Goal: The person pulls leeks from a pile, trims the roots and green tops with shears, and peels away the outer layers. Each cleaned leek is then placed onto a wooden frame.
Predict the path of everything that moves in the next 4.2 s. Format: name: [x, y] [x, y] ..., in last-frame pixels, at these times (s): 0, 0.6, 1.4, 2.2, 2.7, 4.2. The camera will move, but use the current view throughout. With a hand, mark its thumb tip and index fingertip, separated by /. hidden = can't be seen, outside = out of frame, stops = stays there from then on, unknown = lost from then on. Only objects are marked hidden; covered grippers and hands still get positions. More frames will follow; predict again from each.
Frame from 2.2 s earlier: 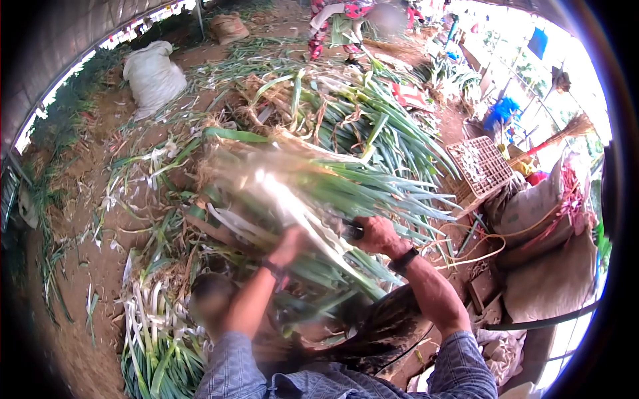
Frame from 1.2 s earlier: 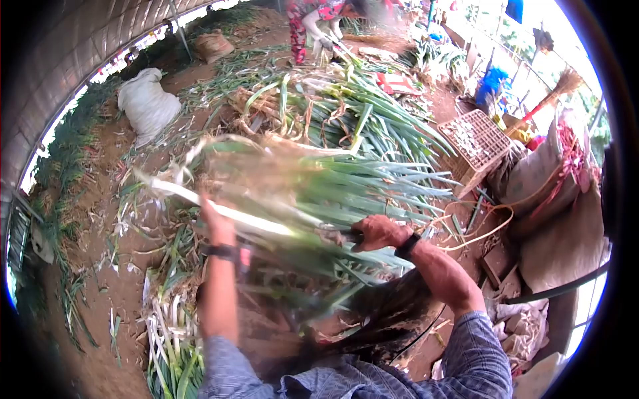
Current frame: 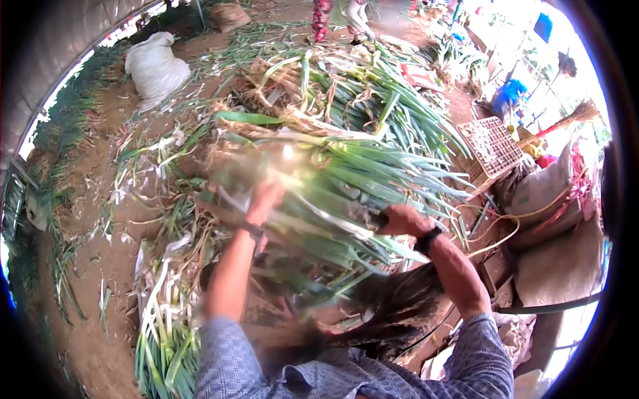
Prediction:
black-handled metal trimming tool: [371, 217] [371, 211] [362, 207] [356, 209] [355, 207] [360, 213]
leek with long green leaves: [300, 195] [313, 196] [332, 207] [330, 211] [327, 210] [300, 198]
left hand: [278, 183]/[281, 185] [277, 165]/[279, 170] [334, 199]/[338, 202] [342, 214]/[343, 207] [338, 219]/[341, 213] [250, 171]/[276, 166]
right hand: [374, 236]/[381, 223] [377, 224]/[386, 214] [365, 220]/[371, 209] [359, 218]/[366, 206] [359, 218]/[365, 207] [366, 227]/[369, 211]

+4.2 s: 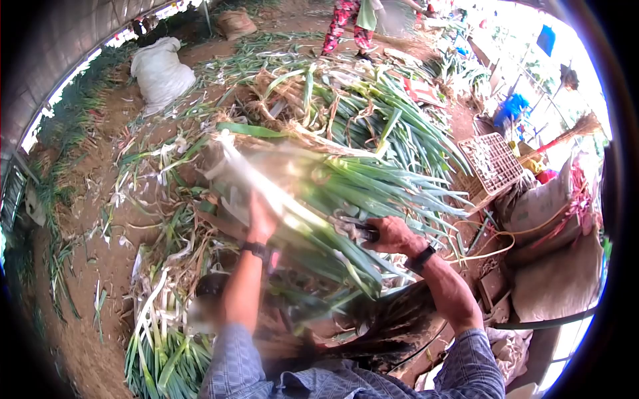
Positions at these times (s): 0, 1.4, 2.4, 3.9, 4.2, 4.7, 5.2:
black-handled metal trimming tool: [358, 231] [355, 246] [363, 226] [366, 226] [376, 224] [369, 233] [367, 268]
leek with long green leaves: [300, 214] [203, 194] hidden hidden hidden hidden hidden
thick leafy leeks: hidden hidden hidden [299, 189] [303, 191] [240, 222] [193, 188]
left hand: [250, 186]/[277, 181] [125, 164]/[135, 162] [270, 248]/[276, 205] [280, 180]/[281, 181] [283, 175]/[285, 174] [211, 210]/[211, 205] [144, 152]/[166, 141]
right hand: [364, 246]/[366, 230] [367, 261]/[366, 244] [368, 245]/[378, 236] [369, 242]/[375, 232] [381, 239]/[384, 226] [372, 250]/[375, 236] [380, 285]/[376, 270]

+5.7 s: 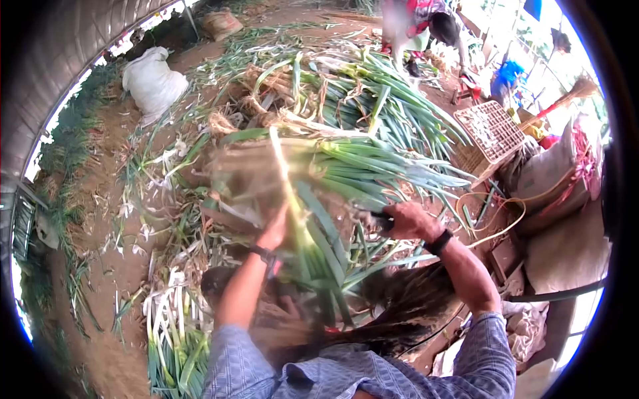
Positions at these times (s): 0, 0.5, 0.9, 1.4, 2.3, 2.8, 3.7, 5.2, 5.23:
black-handled metal trimming tool: [372, 217] [357, 240] [355, 238] [328, 213] [345, 221] [344, 208] [352, 216] [356, 221] [357, 221]
thick leafy leeks: [300, 221] [298, 231] [292, 227] [292, 220] [284, 205] [285, 202] [280, 201] [312, 230] [311, 230]
left hand: [288, 203]/[295, 203] [291, 211]/[294, 216] [281, 213]/[284, 214] [286, 212]/[286, 215] [270, 193]/[275, 187] [280, 193]/[280, 191] [264, 179]/[265, 181] [300, 203]/[302, 203] [298, 202]/[299, 201]
right hand: [378, 234]/[383, 219] [370, 251]/[376, 244] [365, 252]/[374, 242] [337, 229]/[346, 221] [351, 234]/[361, 224] [347, 227]/[356, 216] [359, 233]/[366, 222] [364, 238]/[371, 228] [366, 239]/[373, 229]

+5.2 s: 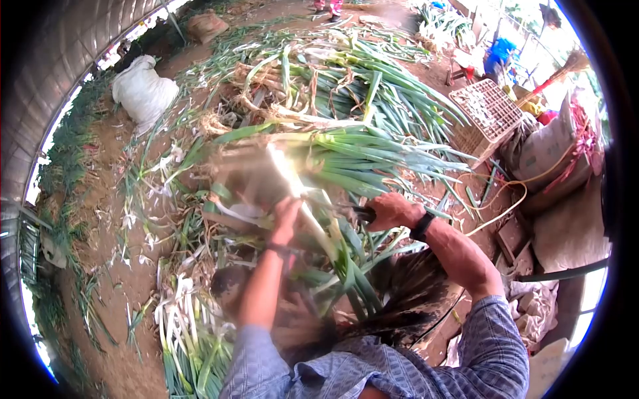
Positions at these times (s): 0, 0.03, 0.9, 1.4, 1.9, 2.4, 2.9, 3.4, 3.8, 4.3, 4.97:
black-handled metal trimming tool: [357, 212] [358, 213] [349, 217] [344, 217] [324, 180] [321, 192] [313, 181] [321, 176] [320, 204] [309, 189] [307, 183]
thick leafy leeks: [315, 224] [313, 225] [280, 214] [269, 210] [283, 206] [274, 205] [283, 202] [289, 203] [275, 206] stops
left hand: [300, 199]/[301, 198] [298, 198]/[298, 197] [268, 183]/[269, 186] [260, 175]/[263, 173] [265, 169]/[271, 166] [254, 171]/[262, 173] [258, 167]/[272, 177] [257, 170]/[274, 183] [241, 176]/[254, 178] [249, 176]/[255, 174] [236, 174]/[256, 180]
right hand: [367, 230]/[374, 219] [369, 231]/[375, 219] [358, 233]/[364, 220] [355, 231]/[361, 219] [327, 197]/[341, 187] [325, 208]/[332, 192] [318, 194]/[329, 182] [323, 190]/[335, 180] [329, 215]/[336, 202] [315, 201]/[320, 183] [312, 200]/[310, 173]

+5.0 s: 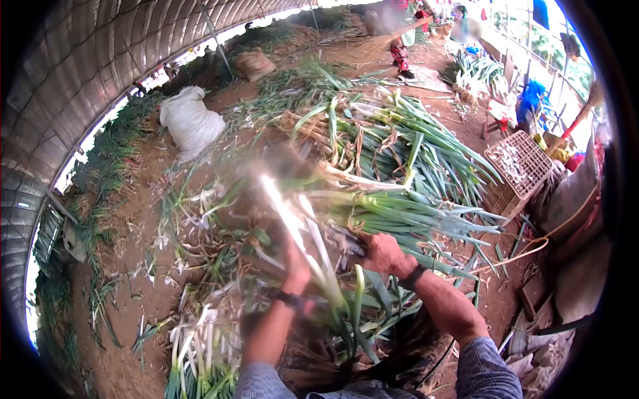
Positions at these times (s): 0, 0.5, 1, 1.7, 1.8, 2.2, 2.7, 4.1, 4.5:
black-handled metal trimming tool: [349, 244] [355, 255] [360, 270] [396, 252] [398, 256] [392, 267] [400, 256] [427, 272] [419, 270]
thick leafy leeks: [316, 264] [309, 275] [299, 271] [166, 301] hidden hidden hidden hidden hidden
slender leek with green top: hidden hidden hidden hidden hidden hidden [349, 226] [356, 263] [374, 270]
left hand: [284, 229]/[302, 236] [279, 231]/[302, 250] [238, 224]/[263, 232] [170, 267]/[165, 265] [228, 267]/[227, 268] [379, 253]/[383, 258] [326, 221]/[324, 222] [327, 241]/[337, 242] [353, 260]/[357, 254]
right hand: [352, 261]/[353, 235] [358, 266]/[363, 248] [368, 283]/[370, 266] [398, 269]/[408, 262] [400, 272]/[411, 266] [395, 283]/[400, 268] [401, 268]/[405, 258] [435, 288]/[429, 271] [429, 285]/[424, 268]

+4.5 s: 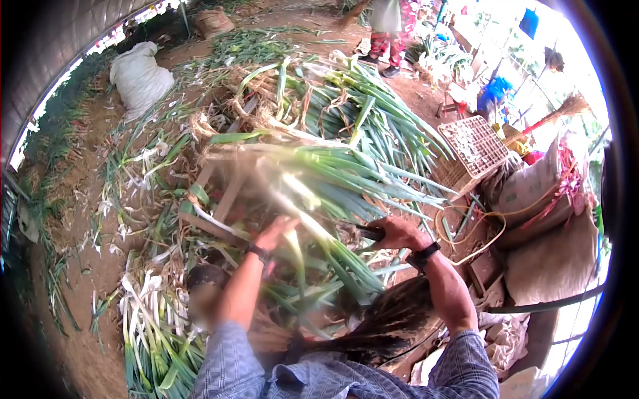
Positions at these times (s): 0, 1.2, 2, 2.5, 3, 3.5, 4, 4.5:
black-handled metal trimming tool: [363, 231] [334, 218] [315, 206] [345, 225] [334, 222] [330, 218] [326, 229] [344, 229]
slender leek with green top: [316, 229] [310, 225] [298, 217] [295, 224] [301, 228] [300, 228] [293, 228] [181, 184]
left hand: [292, 218]/[297, 213] [281, 200]/[282, 200] [282, 204]/[284, 203] [252, 196]/[255, 195] [279, 209]/[280, 204] [290, 216]/[293, 213] [280, 208]/[290, 207] [87, 160]/[99, 158]
right hand: [374, 248]/[368, 230] [344, 228]/[339, 215] [318, 214]/[317, 201] [356, 239]/[349, 223] [345, 233]/[339, 214] [342, 231]/[337, 212] [336, 237]/[329, 220] [355, 242]/[346, 226]

